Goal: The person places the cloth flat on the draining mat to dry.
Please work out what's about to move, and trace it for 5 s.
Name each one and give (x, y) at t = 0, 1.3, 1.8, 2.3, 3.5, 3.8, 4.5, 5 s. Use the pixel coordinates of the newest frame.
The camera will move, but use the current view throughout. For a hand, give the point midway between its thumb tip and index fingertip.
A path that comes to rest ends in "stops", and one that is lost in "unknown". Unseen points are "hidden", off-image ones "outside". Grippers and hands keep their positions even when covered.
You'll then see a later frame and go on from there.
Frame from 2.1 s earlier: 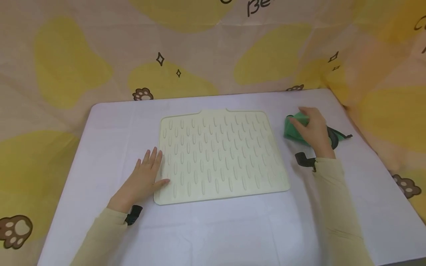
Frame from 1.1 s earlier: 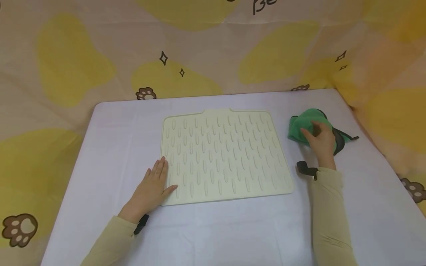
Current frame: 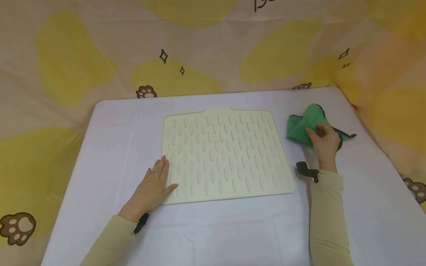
green cloth with black trim: (313, 126) (295, 128) (291, 130) (289, 128) (278, 133) (276, 135) (263, 141) (243, 142)
right hand: (309, 126) (309, 120) (306, 120) (304, 120) (291, 122) (290, 123) (278, 127) (258, 124)

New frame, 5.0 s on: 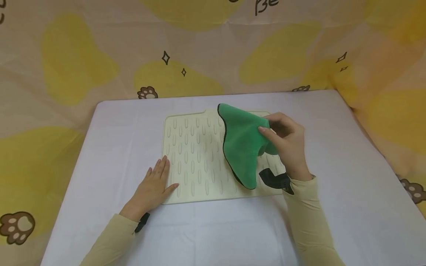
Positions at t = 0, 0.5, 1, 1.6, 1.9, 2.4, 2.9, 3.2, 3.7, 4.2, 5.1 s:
green cloth with black trim: (244, 142) (227, 141) (217, 138) (222, 155) (217, 163) (216, 165) (216, 165) (216, 165) (218, 165) (218, 165) (217, 161)
right hand: (259, 124) (239, 120) (227, 114) (222, 131) (219, 140) (215, 151) (217, 149) (221, 143) (234, 145) (237, 153) (240, 147)

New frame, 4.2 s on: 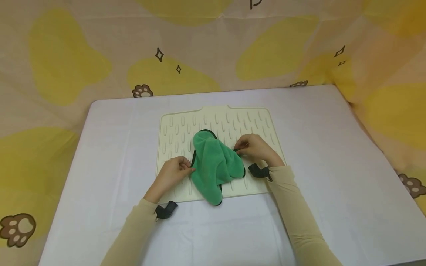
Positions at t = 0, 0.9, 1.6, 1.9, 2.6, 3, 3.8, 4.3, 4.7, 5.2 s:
green cloth with black trim: (214, 164) (214, 159) (210, 159) (211, 158) (216, 154) (219, 154) (220, 151) stops
left hand: (188, 169) (183, 147) (182, 150) (182, 150) (182, 147) (182, 152) (179, 152) (178, 154) (178, 155) (179, 159)
right hand: (233, 151) (237, 145) (224, 144) (225, 145) (242, 135) (247, 133) (253, 131) stops

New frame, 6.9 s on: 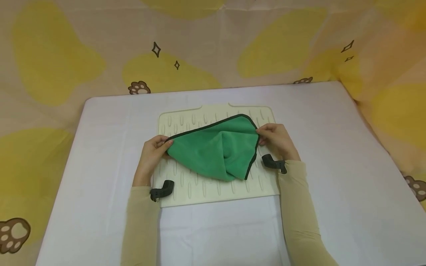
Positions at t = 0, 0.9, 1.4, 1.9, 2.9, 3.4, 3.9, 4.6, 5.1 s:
green cloth with black trim: (216, 149) (216, 150) (213, 150) (214, 147) (214, 144) (213, 147) (211, 141) stops
left hand: (170, 142) (170, 156) (161, 144) (169, 143) (166, 135) (168, 139) (161, 132) (173, 140) (168, 132)
right hand: (255, 132) (252, 137) (253, 136) (256, 131) (257, 128) (255, 137) (255, 126) (256, 125) (257, 123)

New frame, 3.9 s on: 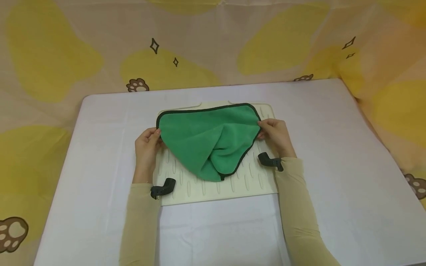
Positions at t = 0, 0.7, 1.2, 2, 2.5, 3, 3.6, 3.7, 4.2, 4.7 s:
left hand: (159, 130) (171, 139) (167, 130) (175, 148) (177, 156) (171, 151) (172, 157) (172, 161) (176, 167) (174, 165)
right hand: (255, 124) (255, 123) (257, 121) (251, 137) (245, 145) (258, 139) (257, 140) (256, 144) (253, 156) (255, 155)

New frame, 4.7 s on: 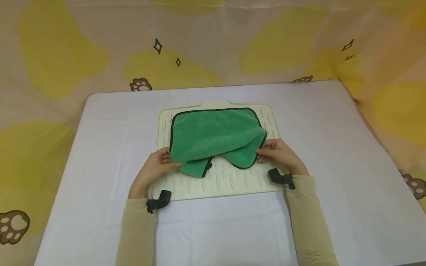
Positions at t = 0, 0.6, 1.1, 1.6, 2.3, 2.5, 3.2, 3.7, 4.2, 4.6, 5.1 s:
green cloth with black trim: (216, 139) (216, 137) (217, 137) (219, 139) (219, 139) (219, 139) (218, 142) (219, 143) (219, 148) stops
left hand: (175, 162) (169, 155) (167, 153) (170, 160) (174, 168) (173, 167) (170, 169) (171, 170) (168, 174) (166, 175) (167, 177)
right hand: (255, 154) (263, 152) (268, 151) (269, 151) (268, 153) (267, 154) (270, 158) (266, 161) (274, 165) stops

